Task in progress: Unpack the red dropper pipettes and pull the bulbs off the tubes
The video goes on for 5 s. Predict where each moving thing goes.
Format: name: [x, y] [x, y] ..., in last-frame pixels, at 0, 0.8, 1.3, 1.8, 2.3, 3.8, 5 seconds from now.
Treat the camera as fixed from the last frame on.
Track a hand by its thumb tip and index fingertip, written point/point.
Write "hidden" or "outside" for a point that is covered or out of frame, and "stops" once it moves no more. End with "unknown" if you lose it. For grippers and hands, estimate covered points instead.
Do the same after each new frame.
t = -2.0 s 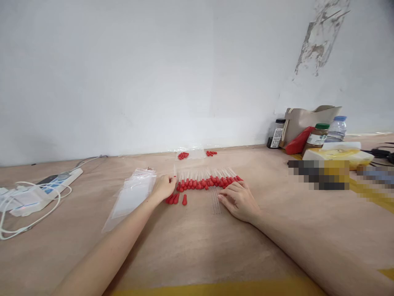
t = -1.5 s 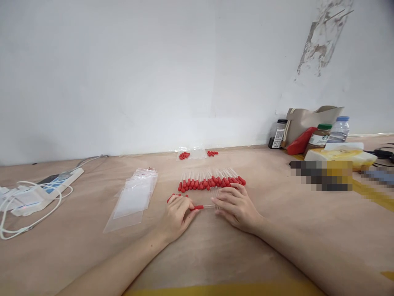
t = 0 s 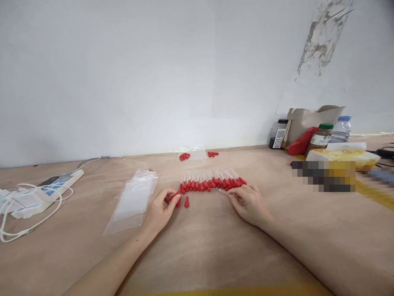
red rubber bulb: [180, 187] [178, 182] [175, 182] [197, 207] [199, 212] [169, 197] hidden
clear dropper tube: [183, 178] [184, 177] [184, 175] [210, 205] [209, 211] [219, 198] hidden
left hand: [178, 196]/[177, 197] [188, 182]/[181, 188] [181, 182]/[179, 189] [194, 210]/[190, 211] [201, 217]/[204, 207] [177, 195]/[174, 193] [196, 188]/[198, 184]
right hand: [233, 195]/[229, 194] [220, 211]/[220, 199] [223, 203]/[223, 198] [220, 212]/[214, 195] [216, 212]/[213, 210] [218, 208]/[220, 198] [226, 213]/[219, 197]

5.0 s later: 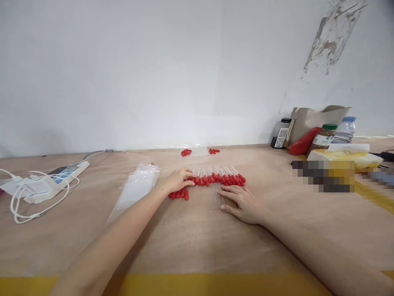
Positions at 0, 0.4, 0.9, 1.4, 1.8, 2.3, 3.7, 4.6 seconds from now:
red rubber bulb: hidden [183, 181] [195, 199] [196, 206] [197, 211] [164, 178] hidden hidden
clear dropper tube: hidden hidden [207, 196] [206, 206] [207, 210] [217, 186] hidden hidden
red rubber bulb: hidden hidden [180, 182] [180, 182] [180, 182] [180, 182] hidden [198, 202]
clear dropper tube: hidden hidden [183, 173] [183, 173] [183, 173] [183, 173] hidden [209, 202]
left hand: [196, 182]/[198, 179] [187, 179]/[190, 177] [190, 205]/[196, 202] [198, 211]/[201, 204] [196, 211]/[196, 213] [165, 182]/[167, 177] [195, 176]/[188, 180] [196, 205]/[195, 206]
right hand: [223, 207]/[218, 192] [224, 204]/[218, 191] [218, 203]/[211, 190] [213, 207]/[208, 205] [215, 210]/[212, 211] [224, 191]/[219, 189] [220, 200]/[219, 191] [213, 205]/[208, 197]

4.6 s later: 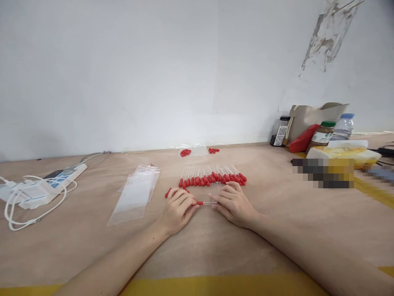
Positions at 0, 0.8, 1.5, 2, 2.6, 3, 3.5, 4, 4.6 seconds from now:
red rubber bulb: [199, 203] [182, 201] [166, 188] [169, 192] stops
clear dropper tube: [210, 203] [225, 192] [221, 189] hidden hidden hidden hidden hidden hidden
red rubber bulb: [180, 183] [180, 183] [180, 183] [180, 183] [176, 177] [196, 199] [203, 206] [206, 212] [157, 176]
clear dropper tube: [183, 174] [183, 174] [183, 174] [183, 174] [180, 167] [210, 199] [212, 206] [214, 212] [224, 179]
left hand: [197, 206]/[196, 207] [184, 202]/[188, 201] [173, 187]/[170, 185] [177, 180]/[174, 184] [180, 173]/[177, 177] [199, 201]/[196, 201] [204, 207]/[204, 206] [203, 211]/[203, 212] [158, 179]/[160, 177]
right hand: [214, 206]/[209, 198] [227, 194]/[223, 196] [225, 190]/[222, 188] [217, 202]/[219, 192] [230, 187]/[228, 189] [220, 205]/[218, 182] [217, 205]/[214, 205] [222, 210]/[219, 212] [233, 183]/[228, 179]

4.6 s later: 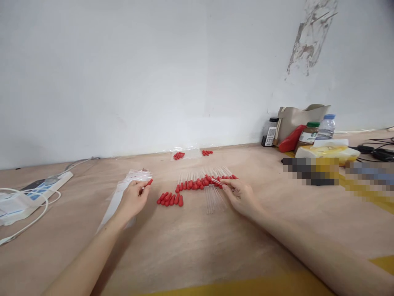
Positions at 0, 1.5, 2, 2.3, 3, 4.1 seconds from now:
red rubber bulb: [149, 183] [156, 198] stops
red rubber bulb: hidden hidden hidden [175, 194] [195, 205] [196, 215]
clear dropper tube: hidden hidden hidden hidden [207, 202] [205, 213]
left hand: [150, 186]/[152, 184] [209, 184]/[202, 182] [201, 175]/[197, 180] [184, 191]/[182, 197] [190, 207]/[190, 206] [195, 216]/[195, 218]
right hand: [226, 186]/[221, 182] [220, 191]/[228, 192] [225, 190]/[233, 194] [224, 194]/[221, 196] [213, 207]/[210, 196] [212, 213]/[211, 214]

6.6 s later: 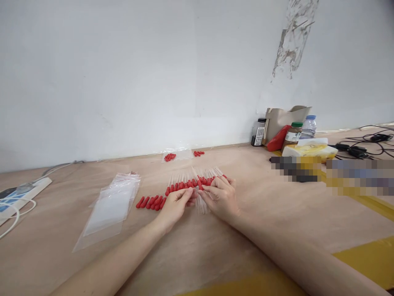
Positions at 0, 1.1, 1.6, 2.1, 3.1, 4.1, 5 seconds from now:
red rubber bulb: [193, 194] [170, 212] [142, 189] [140, 199] stops
clear dropper tube: [199, 192] [209, 200] [201, 186] [196, 199] hidden hidden hidden
red rubber bulb: hidden hidden hidden hidden hidden [186, 209] [171, 211]
clear dropper tube: hidden hidden hidden hidden hidden [197, 208] [209, 202]
left hand: [194, 190]/[200, 194] [172, 217]/[178, 216] [143, 191]/[142, 183] [148, 198]/[146, 197] [193, 183]/[187, 186] [181, 214]/[184, 210] [172, 214]/[177, 213]
right hand: [201, 191]/[202, 190] [209, 203]/[206, 205] [207, 190]/[203, 189] [196, 198]/[195, 198] [216, 187]/[217, 183] [202, 207]/[199, 206] [211, 202]/[209, 206]

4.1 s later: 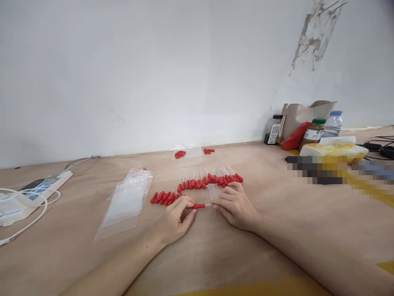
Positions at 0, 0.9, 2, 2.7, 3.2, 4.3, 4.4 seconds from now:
red rubber bulb: [199, 206] [184, 207] hidden [150, 198] stops
clear dropper tube: [210, 206] [222, 200] [213, 196] hidden hidden hidden hidden
red rubber bulb: hidden hidden hidden hidden [195, 184] [197, 205] [199, 208]
left hand: [194, 211]/[197, 207] [185, 210]/[189, 209] [180, 190]/[182, 188] [207, 183]/[209, 175] [203, 186]/[200, 174] [200, 208]/[204, 203] [201, 209]/[204, 209]
right hand: [215, 205]/[211, 204] [225, 200]/[222, 204] [214, 204]/[216, 197] [218, 191]/[216, 191] [220, 186]/[216, 185] [211, 207]/[208, 204] [211, 209]/[210, 209]

